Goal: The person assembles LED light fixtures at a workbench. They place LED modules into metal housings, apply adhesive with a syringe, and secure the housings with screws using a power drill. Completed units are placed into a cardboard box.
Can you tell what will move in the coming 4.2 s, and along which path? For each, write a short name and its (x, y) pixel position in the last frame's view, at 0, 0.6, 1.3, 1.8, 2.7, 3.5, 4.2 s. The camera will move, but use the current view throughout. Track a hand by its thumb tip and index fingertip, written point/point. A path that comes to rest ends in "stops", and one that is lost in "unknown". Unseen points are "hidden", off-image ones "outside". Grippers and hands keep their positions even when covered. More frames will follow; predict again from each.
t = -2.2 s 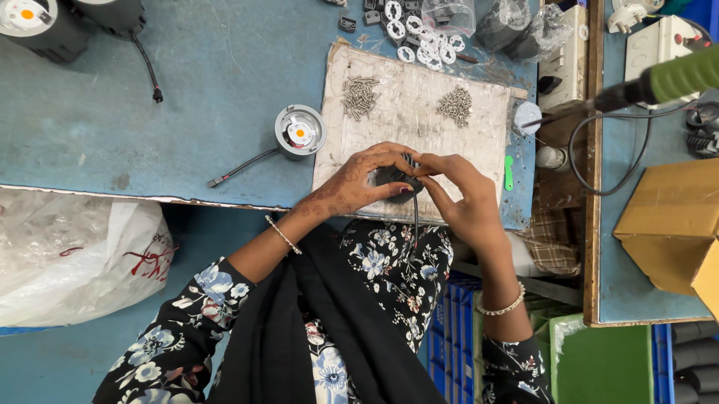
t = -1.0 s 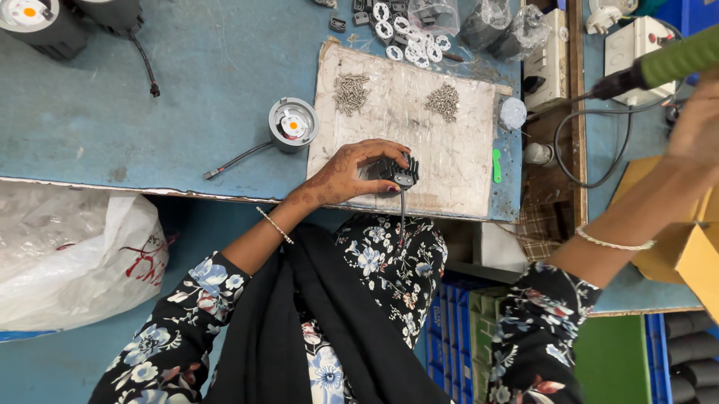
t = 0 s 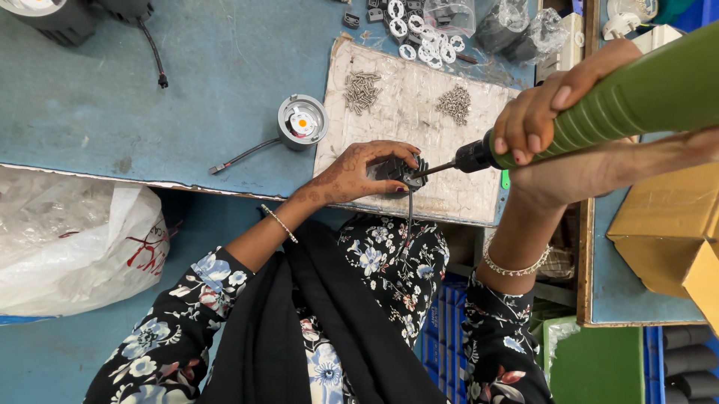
green electric screwdriver: (607, 110) (564, 92) (624, 116) (604, 102) (606, 104) (620, 107) (581, 131)
left hand: (403, 194)/(413, 165) (403, 196)/(413, 168) (406, 200)/(414, 161) (408, 200)/(413, 163) (405, 198)/(412, 163) (405, 199)/(414, 164) (410, 207)/(419, 170)
right hand: outside/(566, 108) (681, 147)/(533, 96) (692, 103)/(568, 85) (712, 154)/(574, 105) outside/(553, 105) outside/(571, 100) (552, 97)/(551, 108)

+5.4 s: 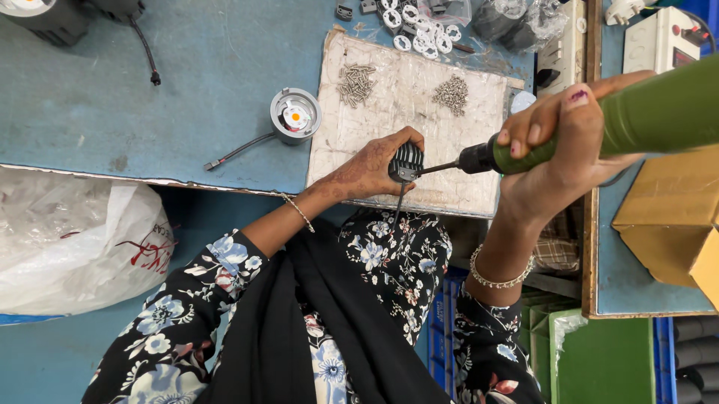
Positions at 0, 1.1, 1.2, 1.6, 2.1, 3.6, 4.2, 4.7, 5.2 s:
dark finned LED light housing with cable: (406, 163) (404, 161) (403, 161) (404, 162) (404, 162) (400, 151) outside outside hidden
green electric screwdriver: (595, 126) (585, 120) (585, 118) (586, 125) (589, 126) (657, 86) outside stops
left hand: (410, 190)/(418, 150) (410, 188)/(417, 148) (410, 189)/(417, 149) (410, 189)/(417, 150) (411, 190)/(418, 149) (414, 172)/(409, 131) (341, 18)/outside outside outside
right hand: (585, 93)/(589, 104) (576, 99)/(583, 95) (575, 97)/(582, 93) (568, 116)/(581, 102) (573, 118)/(581, 108) (705, 48)/(658, 72) (554, 177)/(567, 181) (440, 173)/(466, 165) (492, 198)/(504, 189)

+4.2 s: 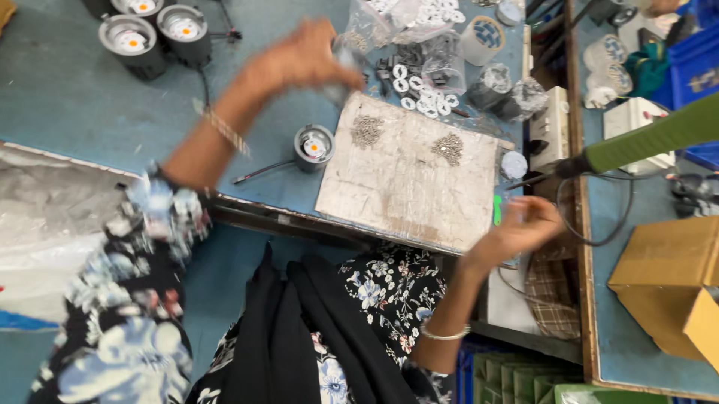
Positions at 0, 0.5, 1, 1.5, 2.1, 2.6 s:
dark finned LED light housing with cable: (343, 72) (250, 30) hidden hidden hidden hidden
left hand: (351, 86)/(340, 74) (262, 34)/(257, 15) (272, 49)/(274, 36) (397, 209)/(400, 201) (391, 202)/(391, 198) (413, 206)/(415, 202)
right hand: (523, 196)/(535, 201) (435, 206)/(456, 199) (480, 225)/(490, 216) outside (691, 273)/(707, 277) outside

